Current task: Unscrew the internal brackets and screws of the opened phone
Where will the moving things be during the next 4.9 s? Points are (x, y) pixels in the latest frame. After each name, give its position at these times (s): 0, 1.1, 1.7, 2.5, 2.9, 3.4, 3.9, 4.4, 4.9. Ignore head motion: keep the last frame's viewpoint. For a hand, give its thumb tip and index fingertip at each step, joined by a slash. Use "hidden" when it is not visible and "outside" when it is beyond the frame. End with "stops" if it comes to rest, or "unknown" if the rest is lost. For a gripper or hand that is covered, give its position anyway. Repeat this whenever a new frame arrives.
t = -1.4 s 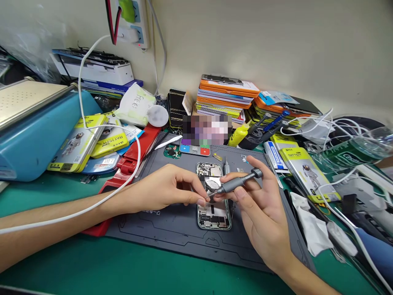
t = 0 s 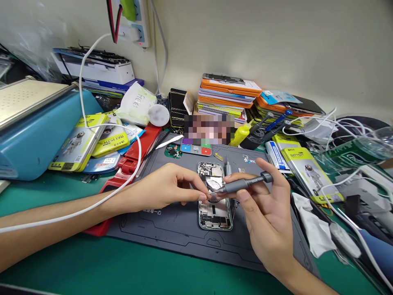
gray precision screwdriver: (239, 185) (233, 182) stops
right hand: (245, 186)/(259, 161) (239, 182)/(245, 158) (236, 181)/(240, 157) (239, 183)/(246, 158) (237, 181)/(243, 158) stops

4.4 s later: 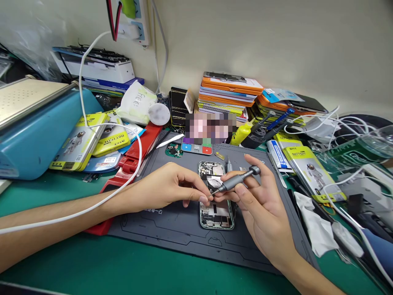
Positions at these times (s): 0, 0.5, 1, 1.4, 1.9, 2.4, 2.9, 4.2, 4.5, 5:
gray precision screwdriver: (234, 181) (233, 181) (233, 181) (232, 182) (231, 182) (240, 179) (233, 208) (225, 205) (219, 211) (223, 209)
left hand: (209, 199)/(212, 202) (209, 201)/(213, 204) (208, 201)/(213, 203) (208, 202)/(214, 204) (211, 205)/(214, 206) (205, 183)/(205, 190) (203, 185)/(203, 193) (204, 190)/(202, 194) stops
right hand: (240, 181)/(245, 157) (238, 180)/(245, 157) (237, 180)/(242, 157) (237, 180)/(239, 157) (237, 179)/(240, 157) (246, 176)/(249, 153) (233, 213)/(243, 191) (239, 217)/(230, 191) (237, 215)/(227, 195) (240, 211)/(227, 194)

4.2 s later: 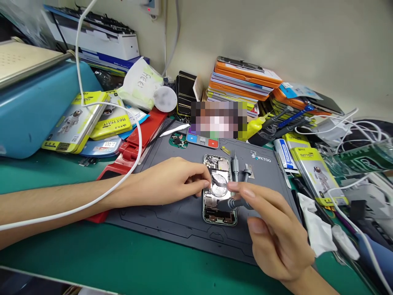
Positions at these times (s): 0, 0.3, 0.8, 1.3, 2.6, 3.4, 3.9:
gray precision screwdriver: (236, 203) (229, 209) (235, 208) (235, 213) (243, 194) (241, 194) (262, 181)
gray precision screwdriver with dark cap: (246, 175) (246, 175) (246, 175) (246, 175) (246, 175) (246, 175) (269, 181)
left hand: (210, 184)/(208, 189) (210, 184)/(209, 188) (209, 187)/(209, 191) (209, 188)/(209, 195) (203, 224)/(204, 206) (205, 216)/(199, 197) (204, 215)/(199, 197)
right hand: (247, 216)/(248, 190) (245, 214)/(246, 195) (249, 210)/(247, 193) (243, 214)/(234, 197) (240, 174)/(255, 190) (237, 187)/(244, 189) (262, 173)/(257, 175)

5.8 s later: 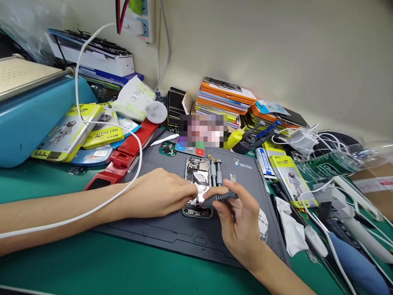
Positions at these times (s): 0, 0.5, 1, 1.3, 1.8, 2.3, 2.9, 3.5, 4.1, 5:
gray precision screwdriver with dark cap: (220, 197) (213, 199) (216, 201) (211, 202) (218, 203) (222, 195) (218, 202) (215, 205) (214, 207) (220, 203)
left hand: (186, 197)/(190, 198) (187, 197)/(190, 200) (191, 201)/(190, 201) (192, 204)/(192, 203) (191, 203)/(193, 202) (189, 197)/(191, 199) (183, 197)/(179, 202) (185, 196)/(180, 201) (192, 199)/(194, 199) (191, 207)/(193, 210)
right hand: (216, 203)/(224, 180) (205, 202)/(208, 184) (221, 211)/(213, 190) (211, 212)/(214, 186) (214, 209)/(232, 190) (220, 201)/(229, 178) (216, 208)/(219, 185) (217, 211)/(210, 194) (216, 214)/(215, 189) (215, 209)/(233, 189)

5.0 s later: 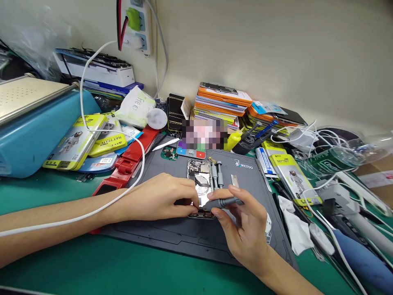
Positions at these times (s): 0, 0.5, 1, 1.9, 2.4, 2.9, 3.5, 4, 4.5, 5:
gray precision screwdriver with dark cap: (221, 203) (229, 195) (230, 193) (229, 199) (230, 197) (228, 196) (226, 197) (236, 193) (222, 195) (216, 196)
left hand: (193, 209)/(195, 212) (189, 202)/(191, 207) (196, 214)/(196, 216) (191, 225)/(188, 228) (192, 226)/(190, 229) (191, 225)/(188, 228) (192, 226)/(189, 228) (189, 239)/(197, 234) (194, 241)/(198, 234) (196, 243)/(197, 234)
right hand: (217, 210)/(231, 188) (224, 198)/(230, 176) (225, 198)/(230, 176) (224, 203)/(227, 189) (221, 199)/(224, 185) (229, 202)/(223, 182) (222, 201)/(223, 179) (231, 193)/(240, 172) (219, 199)/(228, 177) (214, 200)/(219, 178)

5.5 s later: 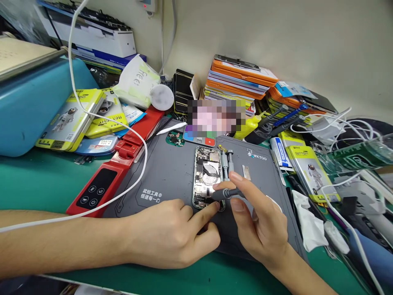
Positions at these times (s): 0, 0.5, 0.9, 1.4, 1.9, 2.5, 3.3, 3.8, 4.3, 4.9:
gray precision screwdriver with dark cap: (225, 194) (227, 192) (227, 197) (229, 201) (277, 190) (274, 192) (274, 194) (265, 191) (262, 189) (257, 188)
left hand: (205, 236)/(206, 226) (203, 235)/(203, 230) (201, 234)/(204, 228) (205, 227)/(209, 228) (218, 218)/(216, 222) (222, 200)/(212, 200) (222, 200)/(215, 202) (224, 206)/(216, 205) (224, 206)/(218, 206) (227, 209)/(220, 210)
right hand: (231, 200)/(235, 175) (238, 195)/(234, 169) (239, 199)/(233, 176) (227, 203)/(224, 186) (270, 193)/(305, 168) (278, 196)/(303, 168) (276, 199)/(304, 173) (274, 193)/(290, 164) (271, 188)/(283, 161) (267, 186)/(276, 160)

